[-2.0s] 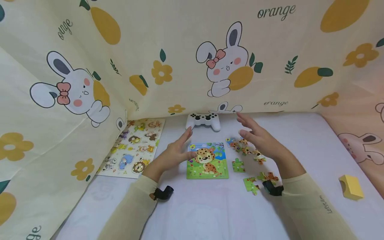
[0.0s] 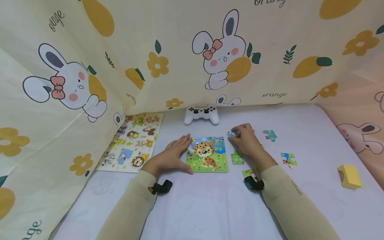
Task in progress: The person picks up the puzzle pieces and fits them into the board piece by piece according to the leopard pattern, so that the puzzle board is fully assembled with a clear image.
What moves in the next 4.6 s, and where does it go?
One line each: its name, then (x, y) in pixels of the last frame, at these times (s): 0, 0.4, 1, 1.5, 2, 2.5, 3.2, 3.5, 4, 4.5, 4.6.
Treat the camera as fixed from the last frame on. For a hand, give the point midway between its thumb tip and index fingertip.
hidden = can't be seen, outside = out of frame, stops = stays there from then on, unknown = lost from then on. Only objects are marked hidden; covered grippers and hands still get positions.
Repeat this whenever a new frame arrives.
blue puzzle piece with sun: (232, 134) (232, 134) (228, 131) (202, 149) (199, 147) (194, 143) stops
right hand: (234, 134) (234, 134) (226, 130) (203, 150) (207, 160) (198, 156) (203, 144) (221, 129) (253, 114) (250, 129) (249, 131)

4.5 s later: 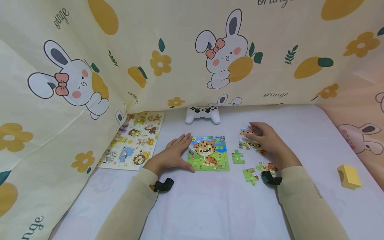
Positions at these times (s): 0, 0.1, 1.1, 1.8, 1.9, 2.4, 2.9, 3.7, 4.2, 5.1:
leopard forehead puzzle piece: (246, 132) (246, 132) (249, 131) (234, 124) (230, 126) (205, 139) stops
right hand: (251, 128) (250, 130) (252, 129) (239, 123) (235, 124) (210, 135) (211, 137) (205, 152) (205, 153) (263, 111)

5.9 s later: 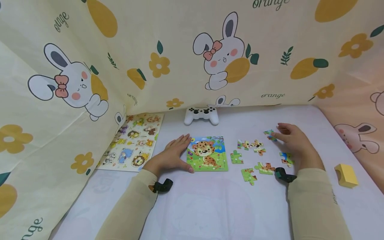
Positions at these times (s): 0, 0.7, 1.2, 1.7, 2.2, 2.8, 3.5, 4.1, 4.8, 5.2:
blue puzzle piece with green foliage: (271, 135) (270, 135) (271, 131) (249, 124) (224, 130) (218, 141) stops
right hand: (278, 128) (273, 134) (271, 124) (252, 119) (230, 127) (221, 139) (217, 149) (212, 152) (211, 152) (218, 145)

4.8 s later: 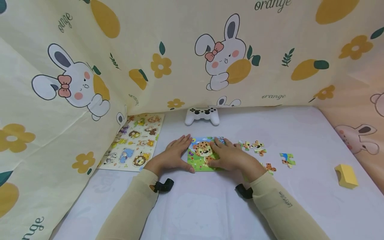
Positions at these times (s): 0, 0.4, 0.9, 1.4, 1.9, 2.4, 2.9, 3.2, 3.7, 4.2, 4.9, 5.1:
leopard cheek puzzle piece with flowers: (246, 145) (246, 145) (246, 145) (244, 145) (244, 146) (244, 136) (229, 139) (217, 146) (199, 150) (195, 153) stops
right hand: (212, 152) (218, 145) (254, 128) (246, 146) (245, 146) (247, 136) (235, 136) (223, 147) (206, 151) (203, 156) (203, 157) (213, 151)

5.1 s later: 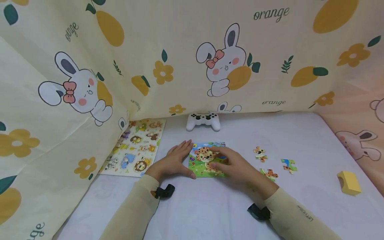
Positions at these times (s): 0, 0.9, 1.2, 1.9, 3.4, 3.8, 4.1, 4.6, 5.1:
leopard face puzzle piece: (260, 153) (260, 153) (260, 151) (261, 149) (232, 150) (213, 154) (207, 157) stops
right hand: (214, 156) (262, 144) (258, 151) (257, 150) (237, 149) (218, 154) (211, 154) (213, 154) (208, 166)

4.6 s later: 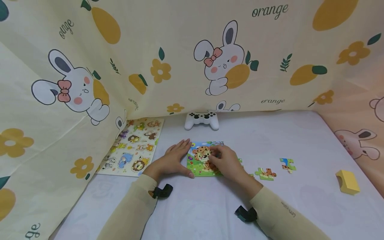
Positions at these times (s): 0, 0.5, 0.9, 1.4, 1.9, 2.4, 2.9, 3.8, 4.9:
green grass corner puzzle piece: (237, 163) (237, 163) (237, 163) (237, 163) (237, 163) (237, 164) (237, 163) (228, 156) (195, 165)
right hand: (212, 153) (206, 165) (204, 166) (217, 154) (246, 144) (239, 163) (239, 158) (233, 152) (197, 161)

